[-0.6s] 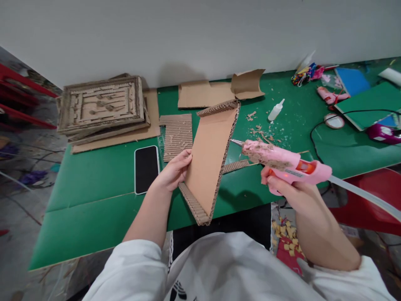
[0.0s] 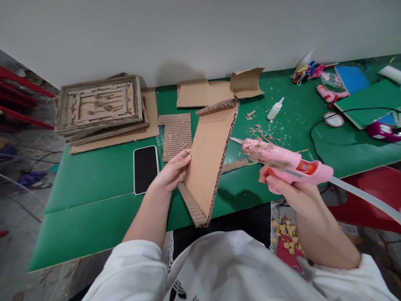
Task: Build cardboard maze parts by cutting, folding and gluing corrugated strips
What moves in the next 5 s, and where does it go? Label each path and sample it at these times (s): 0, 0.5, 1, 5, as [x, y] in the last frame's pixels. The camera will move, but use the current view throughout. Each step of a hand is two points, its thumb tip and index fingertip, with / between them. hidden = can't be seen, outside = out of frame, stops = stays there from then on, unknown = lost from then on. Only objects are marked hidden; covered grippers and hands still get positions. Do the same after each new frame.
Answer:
cardboard panel with corrugated side walls: [207, 161] [208, 161] [208, 162] [203, 144]
right hand: [262, 176]/[263, 177] [262, 180]/[264, 181] [261, 183]/[267, 187] unknown

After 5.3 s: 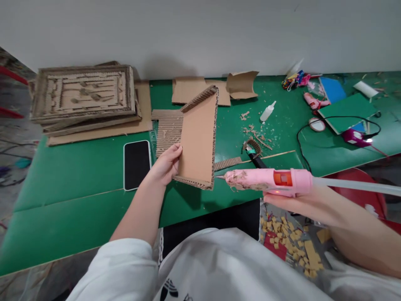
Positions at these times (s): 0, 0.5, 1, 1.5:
pink hot glue gun: [269, 181] [271, 180] [277, 177] [275, 178]
right hand: [261, 199]/[240, 188] [263, 196]/[248, 186] [260, 192]/[252, 182] [260, 199]/[256, 191]

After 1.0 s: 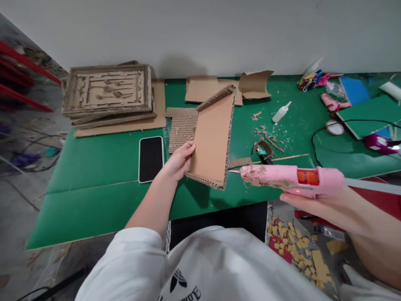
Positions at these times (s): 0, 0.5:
right hand: [275, 193]/[264, 183] [273, 200]/[268, 192]

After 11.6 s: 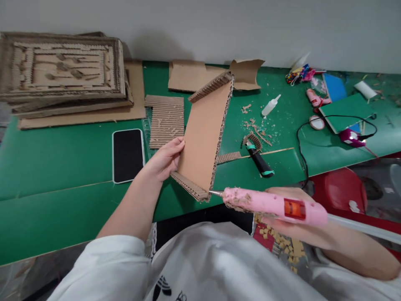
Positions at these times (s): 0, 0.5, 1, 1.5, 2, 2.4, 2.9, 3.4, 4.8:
cardboard panel with corrugated side walls: [204, 138] [202, 138] [197, 136] [196, 141] [194, 144] [194, 139] [194, 132] [200, 140] [200, 140]
pink hot glue gun: [276, 206] [274, 205] [298, 161] [316, 127] [307, 126] [295, 133] stops
small white glue bottle: [270, 106] [270, 106] [270, 106] [270, 106] [270, 106] [270, 106] [262, 94] [284, 62] [266, 49]

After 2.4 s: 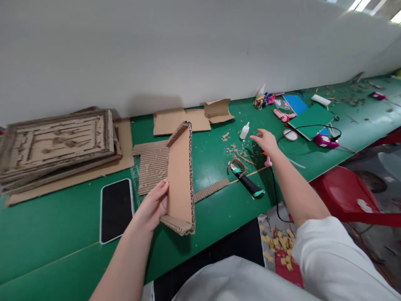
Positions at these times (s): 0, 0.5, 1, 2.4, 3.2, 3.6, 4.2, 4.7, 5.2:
cardboard panel with corrugated side walls: [180, 178] [179, 172] [185, 178] [185, 178] [183, 177] [183, 175] [183, 172] [181, 169] [181, 169]
small white glue bottle: [245, 130] [229, 129] [220, 122] [205, 118] [217, 114] [210, 118] [183, 182] [172, 193] [168, 197]
right hand: [251, 135]/[253, 134] [228, 139]/[227, 130] [215, 117]/[223, 118] [198, 96]/[217, 118] [206, 82]/[220, 88] [191, 122]/[190, 98] unknown

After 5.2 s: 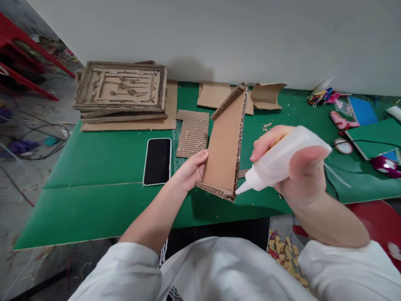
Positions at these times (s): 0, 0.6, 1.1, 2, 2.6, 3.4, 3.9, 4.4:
cardboard panel with corrugated side walls: [224, 144] [225, 147] [225, 149] [226, 154] [226, 156] [226, 159] stops
small white glue bottle: [284, 159] [290, 147] [294, 138] [306, 118] [318, 106] [334, 93] [345, 78] [354, 66]
left hand: [210, 153]/[216, 150] [210, 154]/[216, 150] [211, 155]/[217, 151] [213, 157]/[216, 153] [215, 157]/[217, 155] [217, 158]/[217, 156] stops
right hand: [316, 155]/[255, 163] [330, 136]/[262, 151] [328, 125]/[265, 141] [339, 98]/[274, 130] unknown

